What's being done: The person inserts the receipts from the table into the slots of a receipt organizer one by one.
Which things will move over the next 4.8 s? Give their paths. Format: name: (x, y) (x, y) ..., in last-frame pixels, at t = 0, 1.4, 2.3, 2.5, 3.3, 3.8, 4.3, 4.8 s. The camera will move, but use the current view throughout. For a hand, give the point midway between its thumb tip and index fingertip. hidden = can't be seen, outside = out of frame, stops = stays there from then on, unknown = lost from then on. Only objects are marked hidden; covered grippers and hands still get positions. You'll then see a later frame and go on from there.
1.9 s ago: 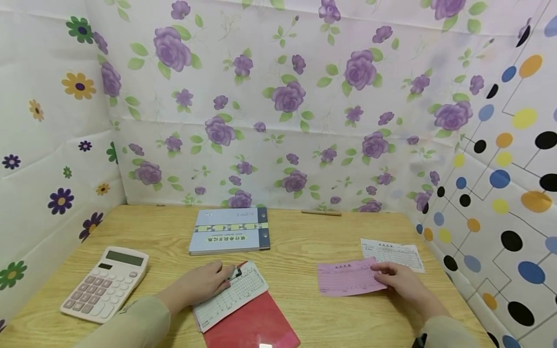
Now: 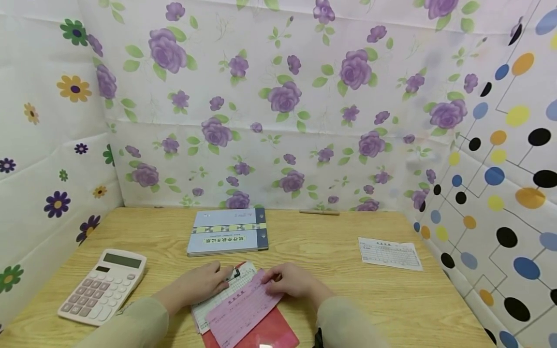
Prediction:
pink receipt: (244, 310) (226, 300) stops
white receipt: (390, 253) (390, 253) (390, 253) (390, 253) (390, 253) (386, 255) (375, 258) (373, 260)
red clipboard receipt organizer: (261, 328) (246, 317) (248, 313) stops
right hand: (262, 283) (244, 280) (259, 269) (276, 264) (360, 255) (362, 261) (350, 262) (382, 258)

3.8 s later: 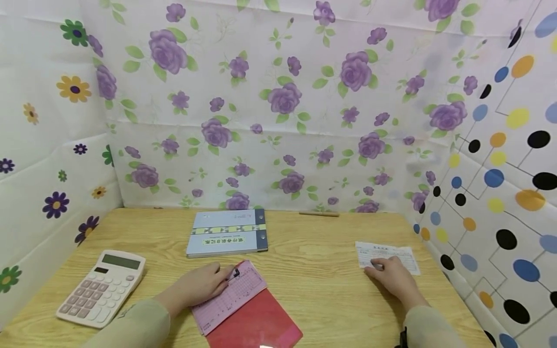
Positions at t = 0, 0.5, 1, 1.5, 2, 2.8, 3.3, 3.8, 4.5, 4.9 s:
white receipt: (386, 256) (375, 260) (373, 261) (373, 261) (375, 261) (371, 262) (354, 259) (318, 258) (271, 283) (247, 300)
red clipboard receipt organizer: (248, 314) (248, 315) (248, 314) (248, 314) (248, 314) (248, 314) (248, 314) (249, 314) (247, 318) (257, 324)
right hand: (362, 263) (350, 264) (382, 259) (384, 262) (384, 263) (386, 258) (370, 250) (336, 246) (288, 261) (267, 273)

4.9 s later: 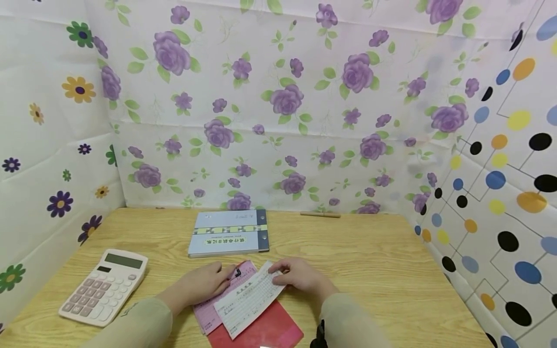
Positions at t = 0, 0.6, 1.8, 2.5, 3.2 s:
white receipt: (249, 300) (234, 305) (227, 302) (225, 300) hidden
red clipboard receipt organizer: (258, 324) (256, 323) (248, 319) (246, 316) hidden
right hand: (268, 274) (251, 281) (246, 282) (244, 276) unknown

